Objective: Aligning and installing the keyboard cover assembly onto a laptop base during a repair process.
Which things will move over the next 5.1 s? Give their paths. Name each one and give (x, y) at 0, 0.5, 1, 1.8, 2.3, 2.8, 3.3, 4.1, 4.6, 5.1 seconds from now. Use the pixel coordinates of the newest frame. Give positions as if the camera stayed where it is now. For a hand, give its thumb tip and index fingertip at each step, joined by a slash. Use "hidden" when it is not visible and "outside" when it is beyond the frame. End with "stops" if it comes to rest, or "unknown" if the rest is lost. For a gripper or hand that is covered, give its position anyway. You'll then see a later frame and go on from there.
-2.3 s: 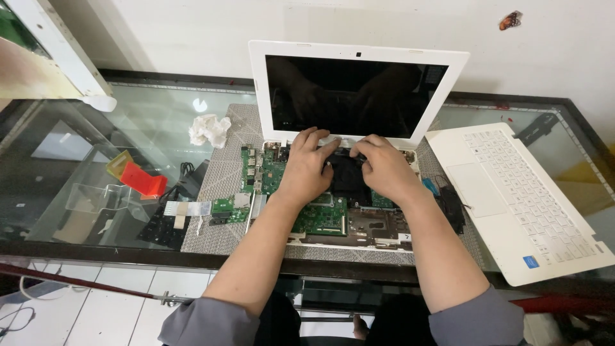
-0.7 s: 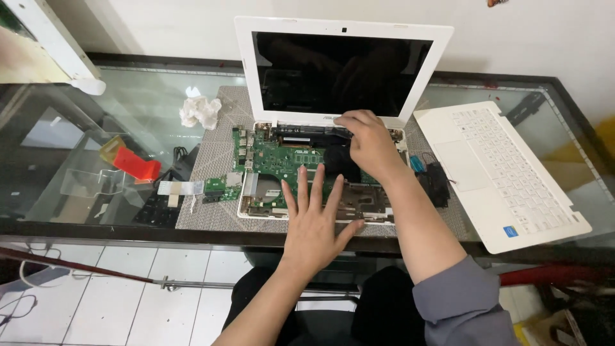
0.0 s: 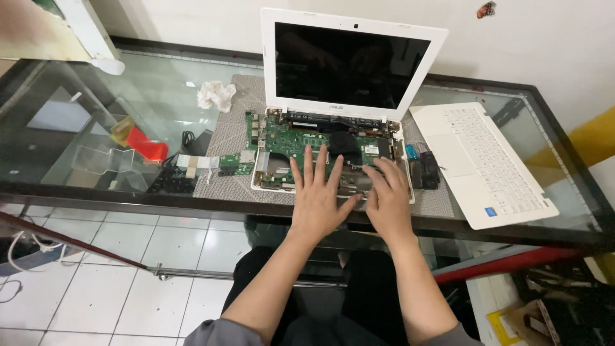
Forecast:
black laptop cooling fan: (344, 145) (344, 145) (344, 145) (344, 145) (344, 145) (344, 145) (345, 145) (346, 143) (367, 181) (376, 176)
left hand: (363, 197)/(341, 157) (363, 196)/(340, 159) (361, 197)/(340, 158) (361, 197)/(340, 156) (357, 195)/(339, 149) (359, 196)/(340, 155) (346, 160)/(339, 131) (336, 145)/(336, 144) (359, 181)/(359, 180) (333, 197)/(327, 183)
right hand: (378, 187)/(364, 168) (378, 188)/(364, 169) (377, 188)/(363, 168) (373, 188)/(363, 173) (374, 190)/(365, 183) (374, 190)/(366, 184) (375, 187)/(367, 183) (380, 186)/(371, 177) (367, 187)/(367, 171) (375, 180)/(374, 168)

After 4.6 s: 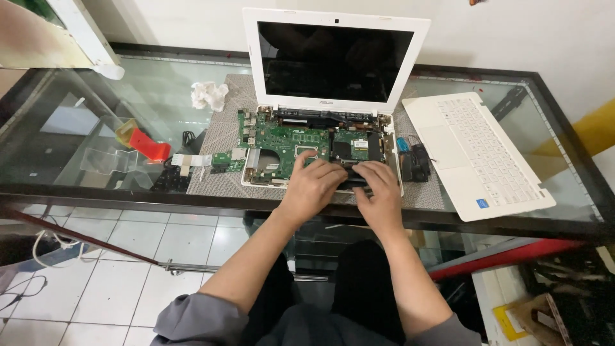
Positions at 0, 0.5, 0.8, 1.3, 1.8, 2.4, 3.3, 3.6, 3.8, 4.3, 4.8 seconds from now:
black laptop cooling fan: (352, 177) (360, 172) (380, 138) (378, 142) stops
white keyboard cover assembly: (476, 154) (476, 154) (476, 154) (476, 154) (476, 154) (476, 154) (478, 145) (481, 141) (487, 138) (547, 134) (511, 149)
left hand: (345, 177)/(345, 176) (322, 194)/(315, 180) (320, 193)/(315, 184) (320, 193)/(315, 184) (319, 192)/(314, 184) (320, 192)/(315, 183) (322, 192)/(315, 183) (323, 192)/(316, 183) (322, 192)/(316, 183) (322, 193)/(315, 184) (437, 302)/(433, 197)
right hand: (356, 182)/(353, 167) (361, 176)/(359, 164) (389, 148)/(385, 133) (386, 148)/(383, 132) (423, 188)/(433, 181) (469, 234)/(469, 223) (501, 201)/(482, 197) (477, 181)/(474, 182) (480, 183)/(492, 168) (485, 205)/(513, 190) (435, 246)/(460, 222)

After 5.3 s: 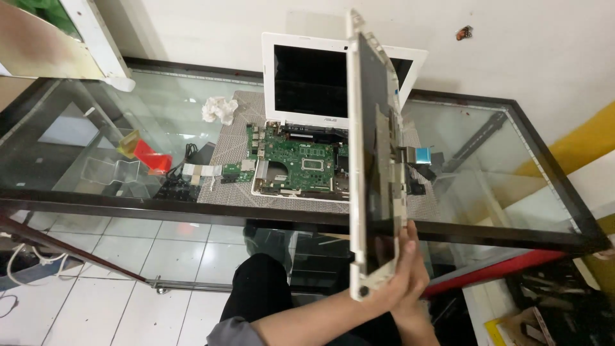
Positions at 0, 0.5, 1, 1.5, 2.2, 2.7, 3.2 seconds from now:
white keyboard cover assembly: (377, 159) (343, 140) (339, 167) (333, 163) stops
left hand: (395, 249)/(406, 227) (314, 224)/(306, 210) (281, 187)/(279, 177) (277, 172)/(264, 162) (263, 166)/(262, 163) stops
right hand: (382, 278)/(397, 257) (410, 240)/(419, 215) (404, 199)/(413, 183) (390, 201)/(401, 185) (386, 204)/(412, 181) (352, 228)/(348, 207) (345, 195)/(358, 202)

